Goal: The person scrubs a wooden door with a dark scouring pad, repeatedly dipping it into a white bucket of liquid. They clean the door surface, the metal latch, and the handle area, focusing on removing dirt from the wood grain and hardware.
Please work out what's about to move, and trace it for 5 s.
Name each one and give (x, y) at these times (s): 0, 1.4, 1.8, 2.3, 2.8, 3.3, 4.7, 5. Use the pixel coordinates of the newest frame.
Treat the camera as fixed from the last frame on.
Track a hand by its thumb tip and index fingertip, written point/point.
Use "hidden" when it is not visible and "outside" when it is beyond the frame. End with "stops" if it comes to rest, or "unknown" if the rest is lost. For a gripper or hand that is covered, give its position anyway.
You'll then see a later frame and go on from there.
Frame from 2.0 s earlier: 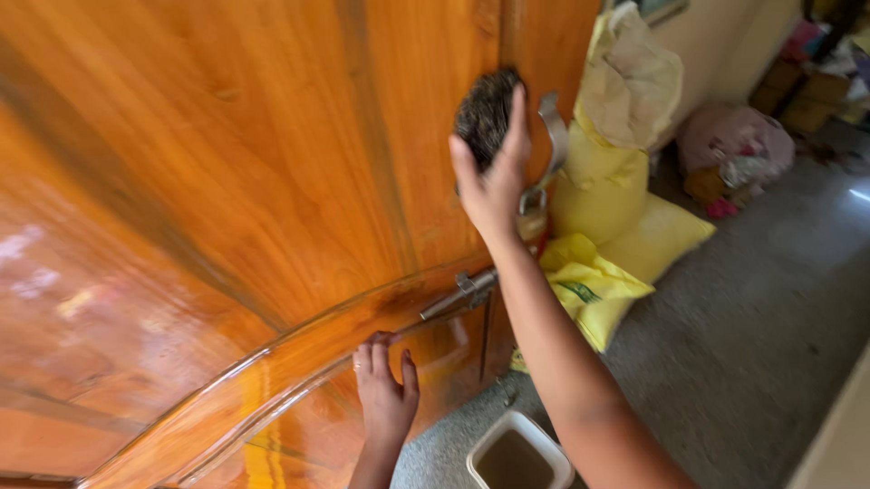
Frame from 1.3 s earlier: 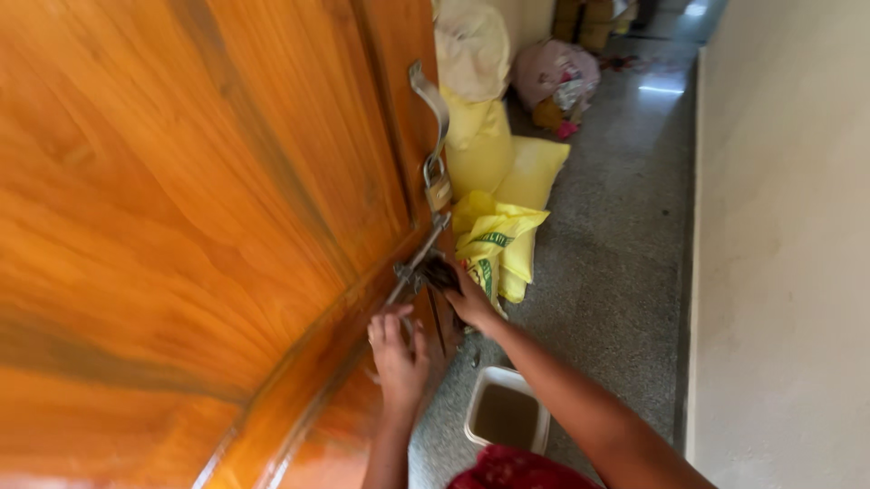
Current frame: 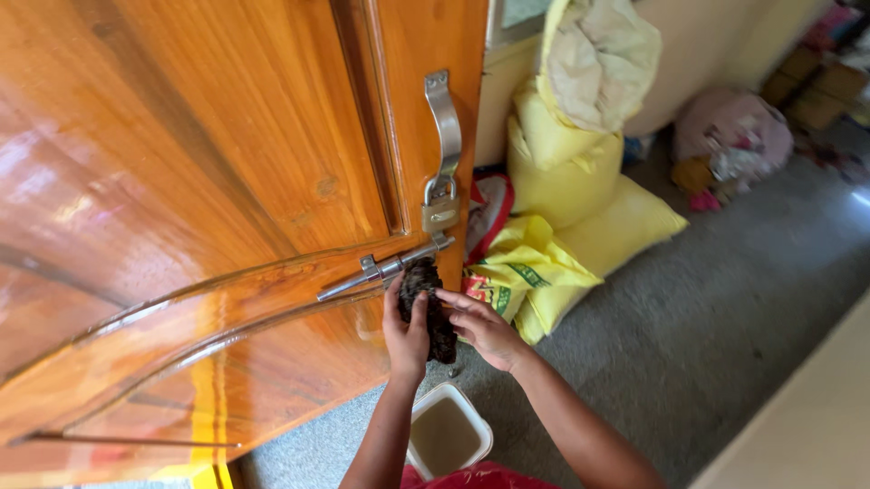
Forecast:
dark scouring pad: (427, 307) (437, 183) (428, 137) (453, 168) (457, 169) (442, 212) (511, 157) (442, 135)
left hand: (424, 292)/(405, 268) (446, 213)/(450, 191) (419, 131)/(402, 116) (471, 143)/(445, 143) (472, 150)/(442, 157) (466, 216)/(445, 222) (445, 113)/(434, 108) (372, 30)/outside
right hand: (452, 317)/(436, 292) (470, 148)/(458, 135) (456, 158)/(451, 164) (466, 168)/(464, 167) (469, 164)/(467, 156) (475, 220)/(471, 199) (507, 179)/(518, 138) (436, 161)/(440, 111)

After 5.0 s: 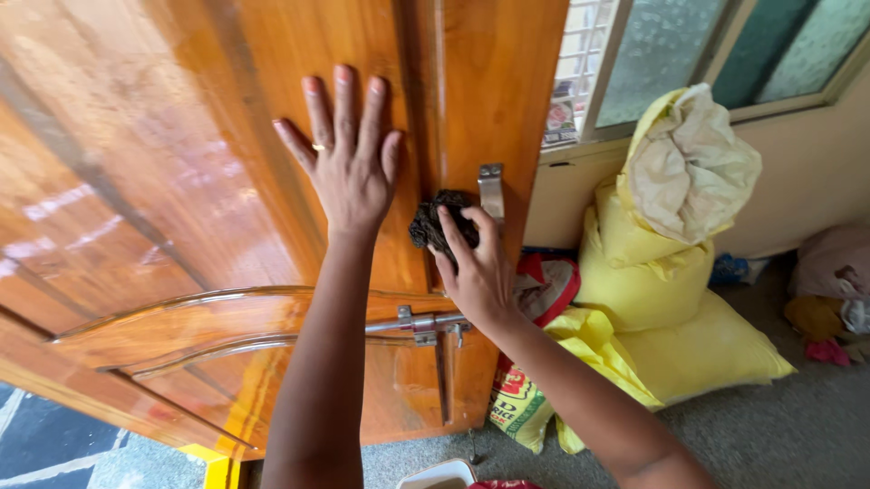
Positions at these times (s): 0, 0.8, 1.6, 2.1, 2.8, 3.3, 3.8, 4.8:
dark scouring pad: (443, 223) (441, 219) outside outside outside outside outside outside
left hand: (397, 128)/(375, 80) (390, 169)/(382, 126) (365, 164)/(350, 120) outside outside outside outside outside
right hand: (435, 243)/(444, 203) (434, 239)/(440, 216) outside unknown

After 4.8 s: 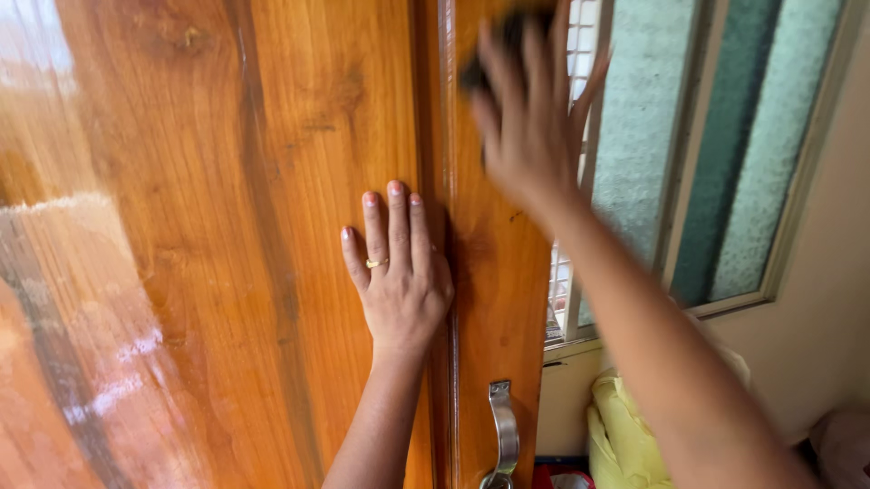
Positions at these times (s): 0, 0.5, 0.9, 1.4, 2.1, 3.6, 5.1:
dark scouring pad: (506, 52) (472, 41) (469, 224) (492, 79) (487, 13) (484, 317) (460, 254)
left hand: (425, 245)/(409, 196) (425, 248)/(409, 196) (414, 268)/(398, 214) (426, 133)/(407, 85) (424, 113)/(400, 14) (440, 159)/(424, 72) (399, 353)/(401, 287)
right hand: (477, 104)/(491, 47) (452, 77)/(488, 16) (435, 270)/(449, 216) (467, 135)/(480, 57) (449, 60)/outside (457, 342)/(474, 300) (466, 295)/(443, 256)

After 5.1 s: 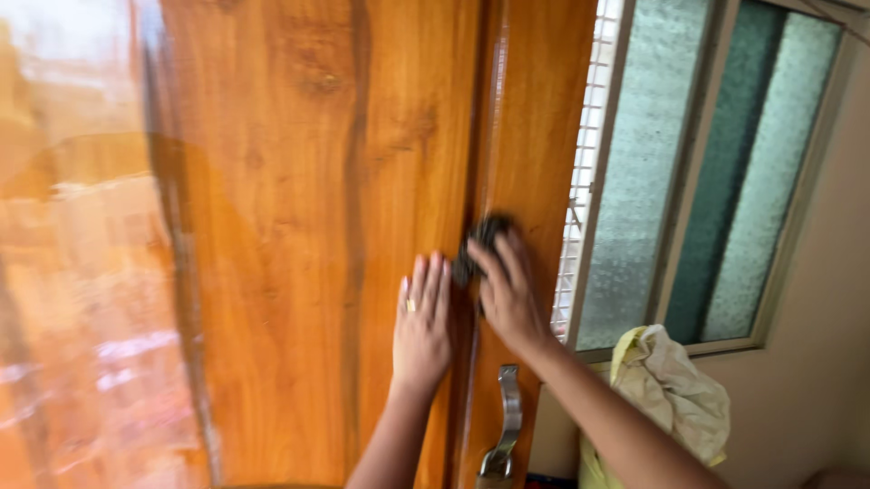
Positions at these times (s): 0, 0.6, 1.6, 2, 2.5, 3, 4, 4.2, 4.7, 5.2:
dark scouring pad: (483, 244) (348, 164) (324, 100) (242, 260) (241, 201) (410, 142) (292, 237) (381, 141) (405, 199) (403, 107)
left hand: (434, 315)/(442, 263) outside/(248, 467) (327, 411)/(268, 358) (329, 402)/(271, 350) (298, 389)/(270, 353) (302, 381)/(263, 339) (291, 367)/(277, 345) (284, 356)/(281, 344) (357, 192)/(339, 143) (350, 204)/(338, 156)
right hand: (484, 277)/(472, 243) (347, 203)/(334, 166) (287, 138)/(314, 91) (249, 279)/(217, 259) (216, 239)/(220, 218) (398, 145)/(414, 137) (282, 250)/(290, 233) (363, 155)/(381, 152) (391, 199)/(401, 188) (386, 103)/(403, 104)

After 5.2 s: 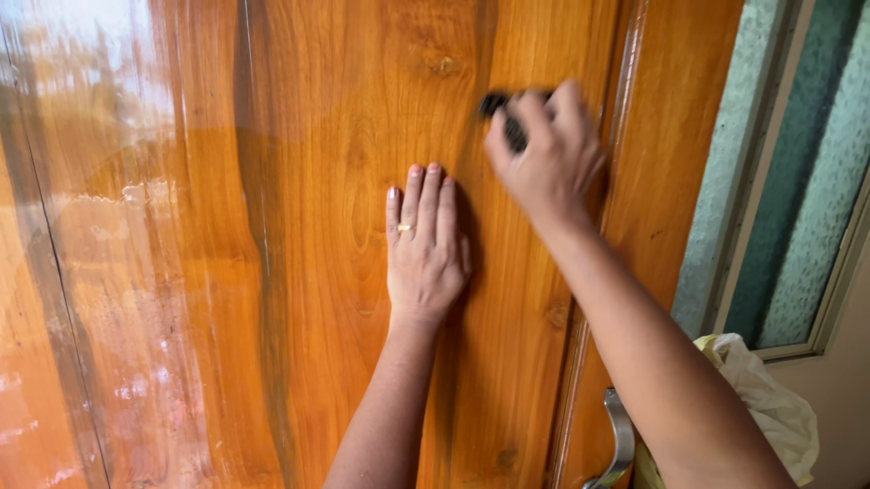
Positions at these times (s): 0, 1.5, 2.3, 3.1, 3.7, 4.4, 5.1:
dark scouring pad: (514, 117) outside outside outside outside outside outside
left hand: (455, 227)/(445, 175) outside outside outside outside outside outside
right hand: (497, 113)/(519, 114) outside outside outside outside outside outside

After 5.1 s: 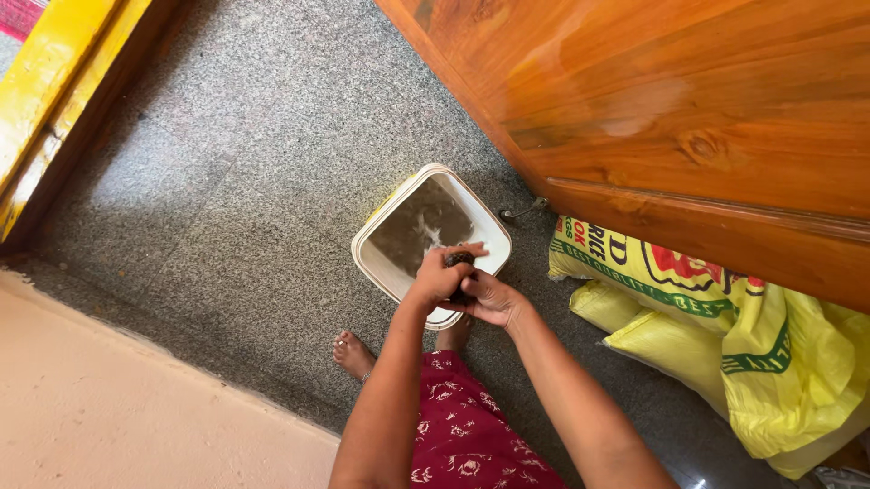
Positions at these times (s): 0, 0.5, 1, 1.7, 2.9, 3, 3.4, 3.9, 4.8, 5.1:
dark scouring pad: (459, 272) (463, 258) (505, 296) (705, 475) hidden hidden hidden hidden hidden hidden
left hand: (471, 266)/(481, 251) (472, 240)/(474, 253) (476, 247)/(466, 252) (656, 418)/(584, 290) unknown
right hand: (465, 281)/(445, 270) (443, 290)/(449, 289) (454, 307)/(472, 286) (644, 431)/(631, 352) unknown

